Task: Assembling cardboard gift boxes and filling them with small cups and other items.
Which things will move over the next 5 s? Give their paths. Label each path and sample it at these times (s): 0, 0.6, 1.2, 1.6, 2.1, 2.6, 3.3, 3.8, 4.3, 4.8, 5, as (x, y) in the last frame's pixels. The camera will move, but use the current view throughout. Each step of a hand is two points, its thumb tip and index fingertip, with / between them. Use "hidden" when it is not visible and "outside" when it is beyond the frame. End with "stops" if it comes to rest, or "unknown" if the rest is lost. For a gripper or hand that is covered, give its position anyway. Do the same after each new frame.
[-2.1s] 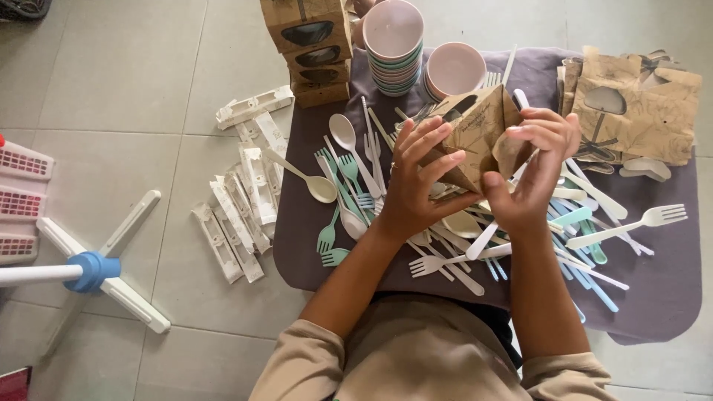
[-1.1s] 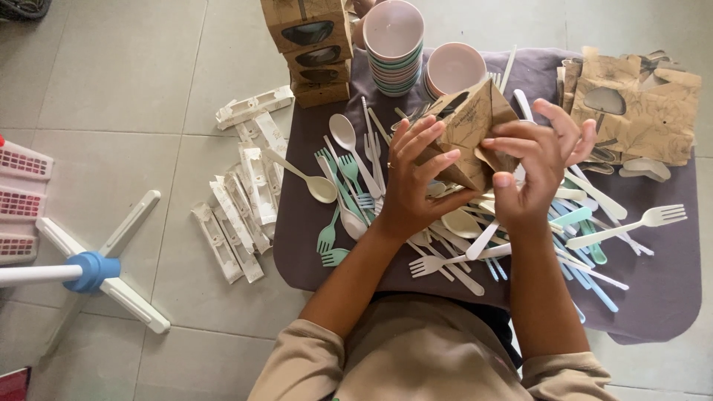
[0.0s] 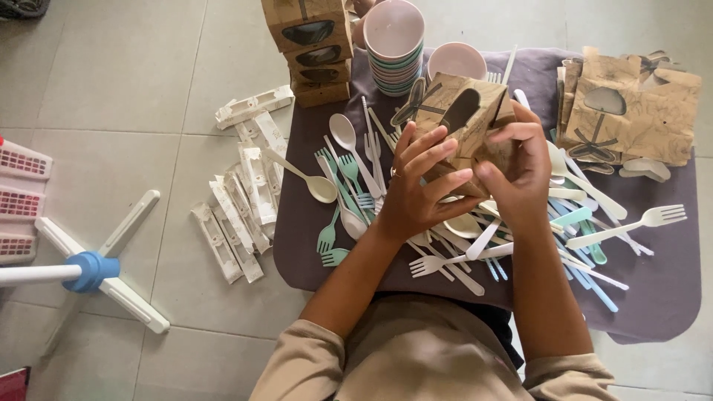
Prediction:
brown cardboard gift box: (459, 125) (507, 102) (499, 104) (466, 118) (482, 126) (448, 137) (403, 108) (403, 110) (408, 104) (419, 108) (432, 113)
small pink cup: (457, 62) (457, 62) (457, 62) (457, 62) (457, 62) (457, 62) (457, 62) (467, 75) (500, 79) (459, 113) (424, 121)
left hand: (485, 193)/(471, 177) (476, 196)/(459, 151) (430, 150)/(437, 130) (405, 180)/(409, 128) (407, 147)/(416, 139) (411, 145)/(442, 122) (350, 137)/(405, 108) (356, 134)/(412, 107) (364, 133)/(415, 108) (377, 130)/(421, 111) (385, 130)/(439, 120)
right hand: (473, 162)/(491, 140) (510, 156)/(573, 110) (533, 171)/(553, 122) (520, 173)/(513, 149) (531, 134)/(554, 137) (494, 138)/(498, 136) (452, 118)/(460, 86) (475, 96)/(472, 84) (548, 89)/(535, 77) (511, 111)/(501, 106) (465, 142)/(459, 134)

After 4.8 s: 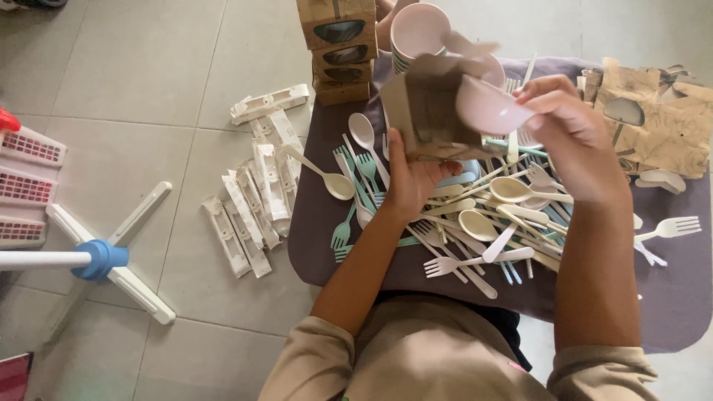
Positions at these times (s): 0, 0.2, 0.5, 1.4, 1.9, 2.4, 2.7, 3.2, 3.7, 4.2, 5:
brown cardboard gift box: (435, 111) (448, 117) (444, 116) (455, 110) (476, 115) (475, 114) (474, 119) (484, 130) (475, 130) (478, 171) (470, 170)
small pink cup: (490, 107) (455, 115) (446, 116) (454, 125) (484, 129) (471, 124) hidden hidden hidden hidden hidden
left hand: (393, 131)/(436, 114) (401, 131)/(453, 124) (398, 129)/(448, 118) (407, 132)/(416, 109) (437, 154)/(440, 129) (394, 131)/(431, 115) (452, 151)/(431, 103) (446, 151)/(434, 99) (428, 137)/(421, 101) (444, 149)/(461, 136) (462, 158)/(462, 144)
right hand: (527, 117)/(518, 111) (480, 146)/(474, 137) (478, 157)/(460, 147) (474, 167)/(489, 108) (499, 161)/(526, 94) (504, 161)/(489, 129) (495, 172)/(476, 145) (497, 147)/(504, 144) (506, 171)/(539, 90) (507, 145)/(509, 119) (488, 145)/(486, 147)

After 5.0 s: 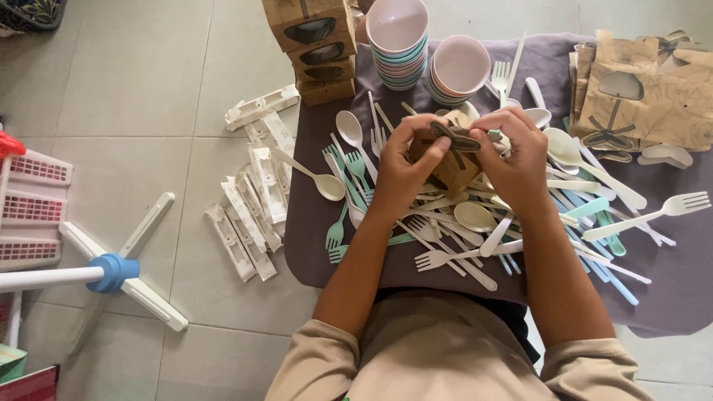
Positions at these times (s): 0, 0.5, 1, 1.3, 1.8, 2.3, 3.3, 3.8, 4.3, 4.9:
brown cardboard gift box: (455, 156) (450, 153) (448, 154) (448, 152) (449, 152) (452, 151) (454, 150) (447, 147) (445, 140) (461, 143)
left hand: (444, 145)/(443, 130) (423, 125)/(426, 125) (426, 127)/(426, 123) (430, 127)/(416, 129) (450, 142)/(436, 154) (446, 145)/(440, 151) (438, 144)/(439, 142) (424, 135)/(422, 134) (421, 129)/(418, 125) (445, 140)/(429, 129)
right hand: (471, 128)/(470, 131) (483, 123)/(479, 124) (456, 137)/(461, 134) (456, 138)/(473, 117) (458, 140)/(464, 133) (458, 132)/(464, 132) (475, 125)/(475, 128) (465, 136)/(470, 134) (457, 138)/(465, 136) (463, 136)/(492, 94)

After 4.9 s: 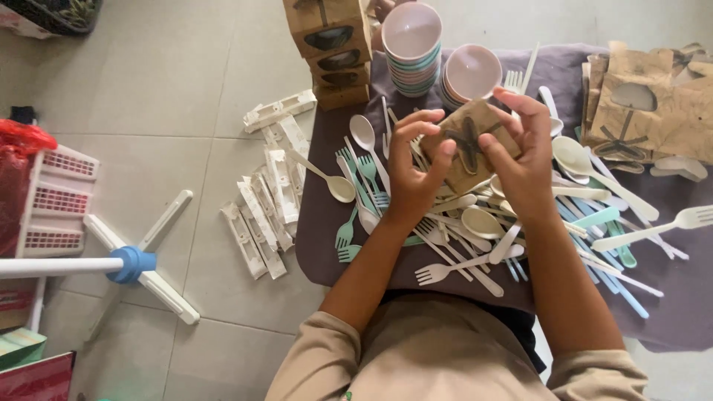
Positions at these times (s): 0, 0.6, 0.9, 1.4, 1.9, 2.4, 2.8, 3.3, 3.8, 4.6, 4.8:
brown cardboard gift box: (470, 145) (494, 127) (502, 125) (506, 121) (504, 121) (476, 151) (396, 172) (323, 130) (318, 108) stops
cream plastic spoon: (329, 180) (322, 164) (319, 157) (344, 163) (379, 137) (387, 136) (396, 135) (410, 134) stops
pale pink plastic spoon: (371, 149) (371, 149) (373, 132) hidden hidden hidden hidden hidden hidden hidden hidden
mint green plastic fork: (349, 223) (349, 223) (343, 217) (333, 205) (333, 197) stops
mint green plastic fork: (372, 179) (372, 179) (378, 169) hidden hidden hidden hidden (422, 159) stops
left hand: (454, 142)/(439, 130) (362, 164)/(322, 134) (401, 159)/(370, 123) (426, 166)/(424, 128) (443, 168)/(426, 131) (465, 210)/(436, 121) (397, 210)/(368, 124) (320, 161)/(282, 103) (330, 166)/(312, 131) (308, 167)/(293, 143) (330, 209)/(329, 175)
right hand: (473, 138)/(503, 98) (518, 124)/(544, 92) (525, 121)/(553, 92) (528, 118)/(555, 88) (530, 120)/(560, 88) (516, 126)/(517, 106) (482, 136)/(478, 110) (503, 126)/(502, 100) (505, 134)/(506, 107) (466, 193)/(476, 149) (389, 317)/(380, 296)

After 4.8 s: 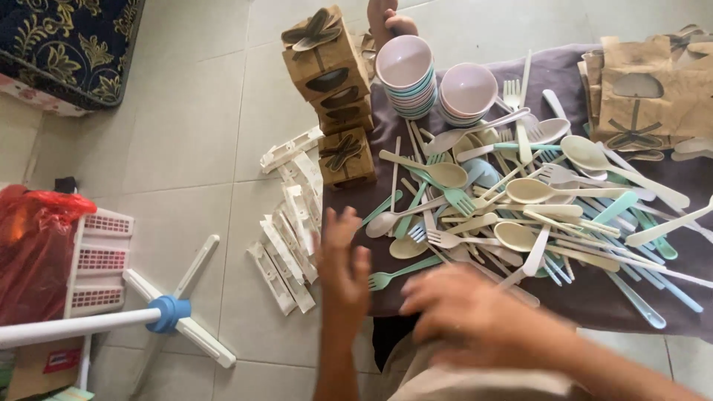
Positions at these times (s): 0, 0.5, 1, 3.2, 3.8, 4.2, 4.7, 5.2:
brown cardboard gift box: (655, 94) (655, 94) (655, 94) (631, 80) (504, 87) (503, 92) (523, 90) (527, 94)
white plastic fork: (485, 310) (480, 280) (477, 261) (474, 270) stops
left hand: (364, 251)/(359, 220) (405, 272)/(392, 236) (406, 276)/(395, 240) (463, 262)/(428, 192) (445, 178)/(434, 133) (440, 170)/(445, 132) (443, 156)/(436, 127) (444, 160)/(438, 134)
right hand: (437, 358)/(426, 338) (425, 307)/(420, 294) (478, 276)/(470, 256) outside (564, 91)/(595, 65) (558, 96)/(585, 71) (579, 95)/(599, 74) (603, 94)/(587, 105)

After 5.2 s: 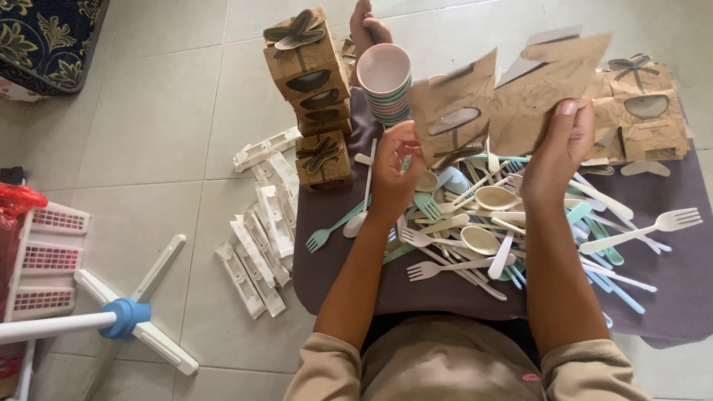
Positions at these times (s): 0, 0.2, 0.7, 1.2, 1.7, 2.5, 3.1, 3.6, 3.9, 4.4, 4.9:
brown cardboard gift box: (501, 100) (493, 97) (456, 116) (445, 116) (459, 125) (466, 104) (405, 121) (459, 128) (459, 140) (444, 132) (471, 129)
left hand: (422, 158)/(418, 132) (418, 151)/(413, 123) (421, 181)/(410, 148) (429, 164)/(432, 130) (448, 180)/(449, 139) (445, 187)/(428, 116) (413, 177)/(343, 113) (455, 192)/(403, 113) (464, 194)/(415, 120) (432, 188)/(368, 112) (452, 192)/(439, 147)
right hand: (568, 104)/(554, 113) (563, 103)/(550, 118) (528, 112)/(521, 131) (449, 156)/(547, 79) (479, 140)/(484, 100) (513, 121)/(510, 108) (491, 135)/(484, 115) (509, 136)/(494, 108) (476, 134)/(495, 97) (462, 190)/(512, 89) (450, 177)/(533, 105)

